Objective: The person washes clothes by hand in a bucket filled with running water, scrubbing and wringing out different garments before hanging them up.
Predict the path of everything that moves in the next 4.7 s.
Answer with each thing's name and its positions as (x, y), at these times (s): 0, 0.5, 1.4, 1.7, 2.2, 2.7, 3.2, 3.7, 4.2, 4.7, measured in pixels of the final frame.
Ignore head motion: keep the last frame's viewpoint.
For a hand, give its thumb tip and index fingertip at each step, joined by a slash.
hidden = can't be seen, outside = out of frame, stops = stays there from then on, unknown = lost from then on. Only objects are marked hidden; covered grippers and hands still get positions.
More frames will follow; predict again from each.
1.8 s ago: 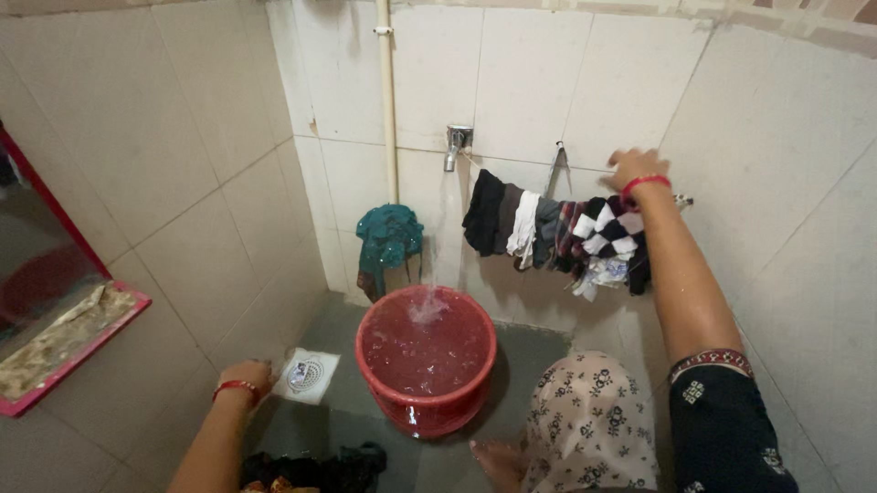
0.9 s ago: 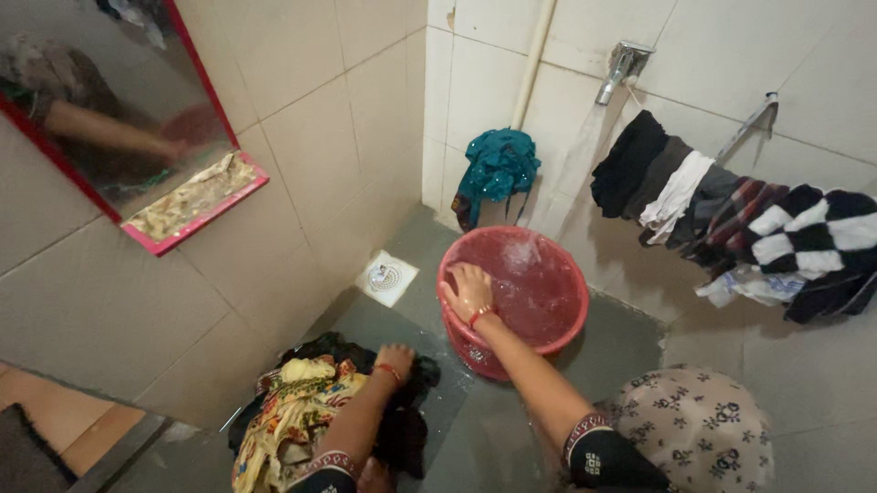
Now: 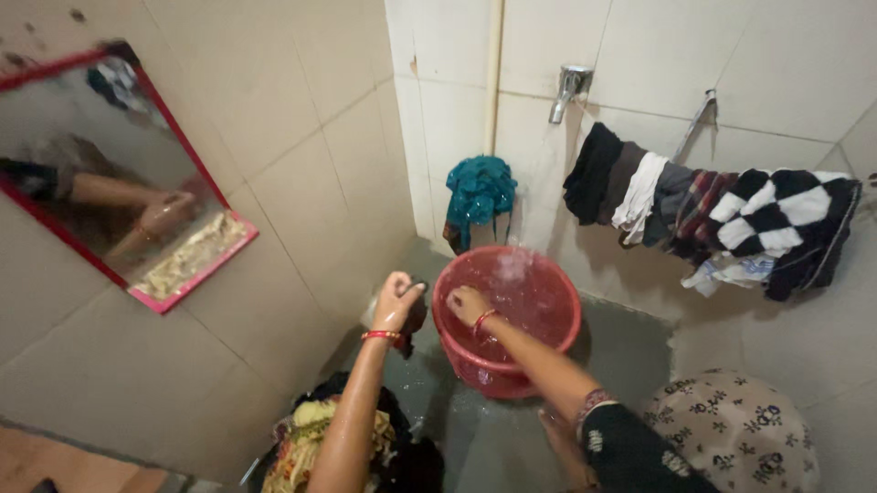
dark grey garment: (408, 318) (499, 286) (507, 308) (507, 313) (500, 315) (503, 307) (513, 329) (512, 303) (505, 324) (503, 311)
left hand: (417, 284)/(409, 285) (488, 246)/(482, 238) (493, 332)/(486, 321) (501, 336)/(501, 331) (498, 347)/(495, 346) (486, 321)/(480, 323) (502, 348)/(499, 353) (490, 292)/(476, 296) (493, 313)/(491, 289) (477, 286)/(473, 295)
right hand: (451, 295)/(449, 295) (522, 264)/(519, 262) (510, 336)/(511, 321) (509, 333)/(511, 319) (503, 329)/(507, 318) (508, 339)/(512, 329) (513, 344)/(518, 336) (507, 286)/(514, 283) (516, 323)/(520, 319) (519, 333)/(522, 329)

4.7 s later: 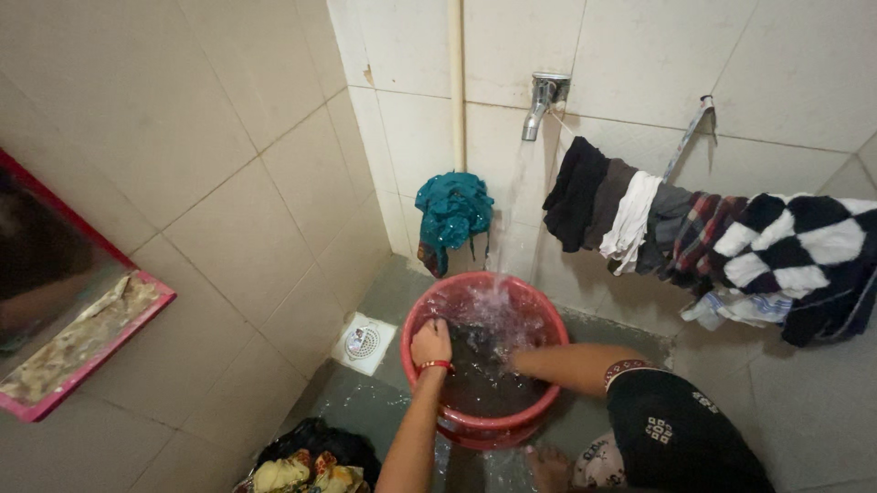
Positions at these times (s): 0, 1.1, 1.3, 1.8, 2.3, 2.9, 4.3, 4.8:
dark grey garment: (473, 349) (477, 337) (491, 337) (492, 320) (488, 353) (456, 327) (469, 337) (487, 355)
left hand: (443, 321)/(440, 330) (481, 361)/(463, 325) (476, 349)/(465, 334) (464, 317)/(466, 313) (479, 344)/(468, 329) (447, 319)/(431, 304) (461, 346)/(446, 323) (466, 347)/(465, 334)
right hand: (493, 368)/(497, 362) (497, 358)/(497, 350) (487, 304)/(485, 297) (490, 281)/(488, 283) (499, 355)/(485, 349) (496, 360)/(486, 356) (493, 365)/(489, 361) (497, 357)/(496, 353)

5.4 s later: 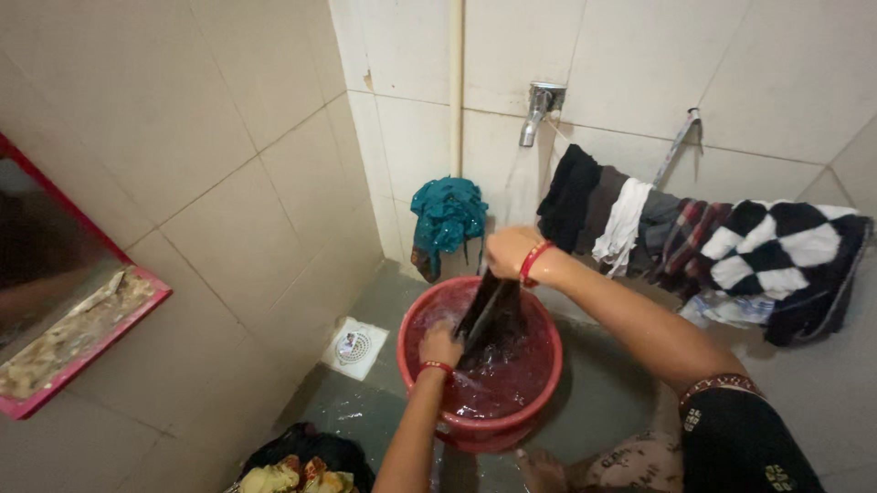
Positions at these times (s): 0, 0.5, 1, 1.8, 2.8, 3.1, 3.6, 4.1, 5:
dark grey garment: (493, 310) (484, 350) (491, 356) (483, 344) (497, 341) (493, 300) (476, 353) (476, 351) (444, 314)
left hand: (456, 342)/(453, 327) (453, 343)/(457, 332) (473, 350)/(461, 343) (461, 344)/(454, 336) (461, 343)/(462, 343) (467, 345)/(465, 348) (464, 347)/(461, 344) (467, 340)/(454, 343) (427, 300)/(442, 291)
right hand: (500, 263)/(506, 261) (497, 348)/(498, 343) (490, 357)/(486, 356) (483, 311)/(484, 306) (481, 308)/(483, 320) (503, 233)/(493, 245) (493, 358)/(492, 358) (492, 340)/(487, 347) (438, 332)/(442, 305)

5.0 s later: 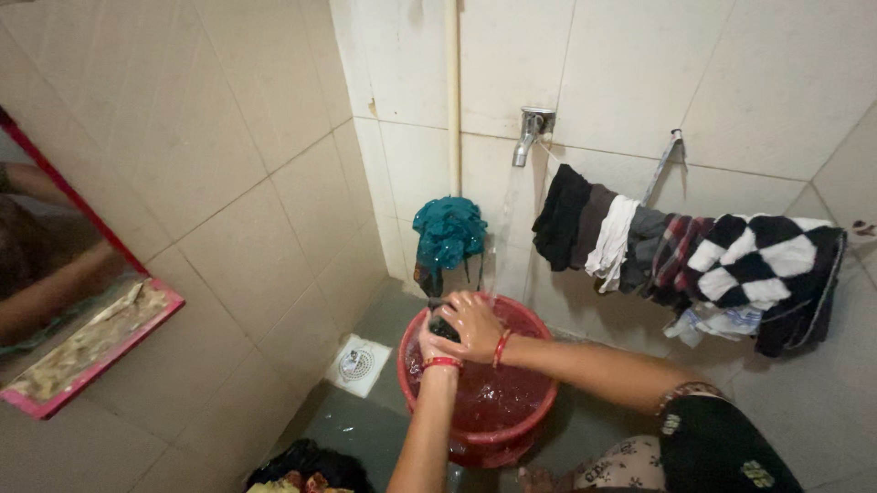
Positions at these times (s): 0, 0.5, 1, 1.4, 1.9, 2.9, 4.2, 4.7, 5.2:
dark grey garment: (444, 326) (454, 337) (478, 343) (614, 263) (659, 254) (658, 265) stops
brownish-black garment: hidden hidden hidden hidden hidden outside (467, 358) (482, 379) (485, 382)
small cream-white cloth: hidden hidden hidden hidden hidden hidden (494, 324) (490, 352) (480, 329)
left hand: (428, 312)/(443, 303) (437, 316)/(454, 308) (450, 314)/(468, 306) (505, 322)/(516, 319) (458, 324)/(467, 321) outside (448, 353)/(433, 350) (481, 400)/(468, 374) (478, 371)/(465, 358)
right hand: (437, 342)/(442, 316) (437, 329)/(448, 332) (448, 324)/(469, 318) (638, 208)/(612, 176) (661, 200)/(663, 186) (513, 387)/(499, 376) (501, 324)/(500, 324) (485, 361)/(481, 344) (486, 325)/(479, 314)

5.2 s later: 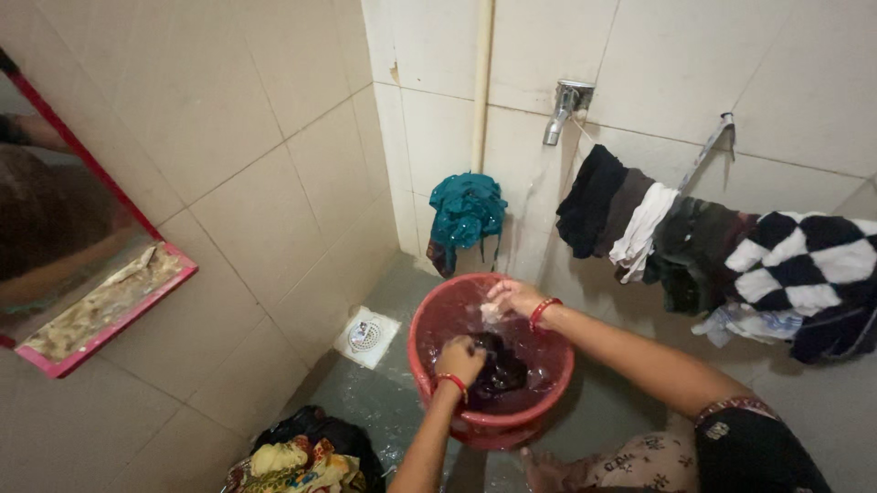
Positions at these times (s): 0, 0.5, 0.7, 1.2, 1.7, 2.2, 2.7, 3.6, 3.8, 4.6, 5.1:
small cream-white cloth: (491, 312) (491, 314) (489, 313) (484, 329) (484, 317) (466, 334) (477, 312) (444, 313) (443, 316) (438, 333) (445, 330)
left hand: (487, 354)/(473, 341) (480, 314)/(481, 313) (473, 301)/(473, 302) (470, 331)/(469, 332) (461, 313)/(459, 320) (445, 313)/(447, 320) (447, 307)/(458, 306) (432, 308)/(457, 287) (420, 305)/(453, 288) (409, 316)/(435, 317) (402, 311)/(436, 298)
right hand: (497, 308)/(491, 297) (490, 305)/(490, 304) (489, 306)/(492, 308) (491, 331)/(493, 330) (471, 293)/(477, 301) (478, 344)/(490, 348) (467, 301)/(470, 302) (433, 320)/(441, 314) (431, 326)/(437, 310) (422, 348)/(405, 313) (431, 297)/(418, 287)

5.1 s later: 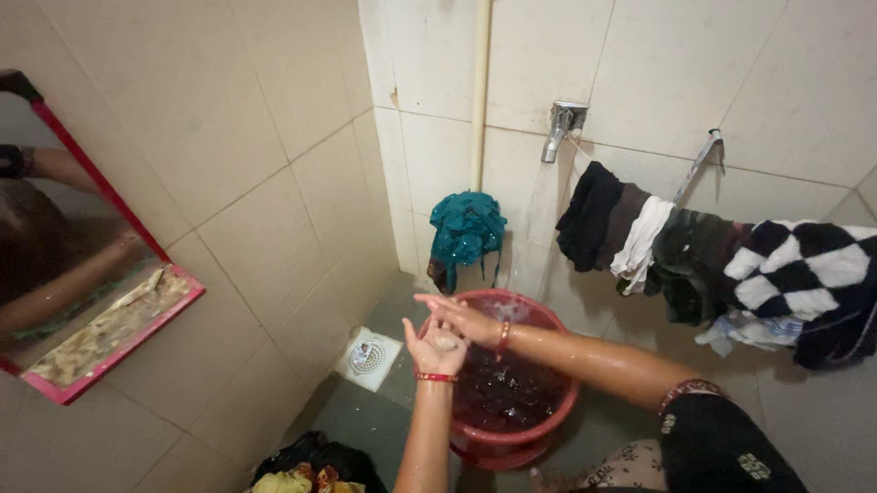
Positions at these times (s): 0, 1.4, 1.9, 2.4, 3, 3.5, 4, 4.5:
small cream-white cloth: (445, 342) (461, 287) (448, 282) (437, 313) (443, 314) (511, 294) (592, 282) (714, 249)
left hand: (402, 323)/(435, 310) (448, 309)/(448, 301) (414, 303)/(417, 298) (420, 302)/(417, 294) (428, 307)/(419, 291) (405, 312)/(402, 306) (407, 318)/(410, 313) (415, 319)/(419, 314)
right hand: (432, 309)/(419, 298) (477, 256)/(478, 261) (482, 250)/(483, 254) (457, 296)/(455, 289) (456, 295)/(454, 296) (496, 285)/(504, 280) (603, 235)/(597, 233) (754, 195)/(746, 205)

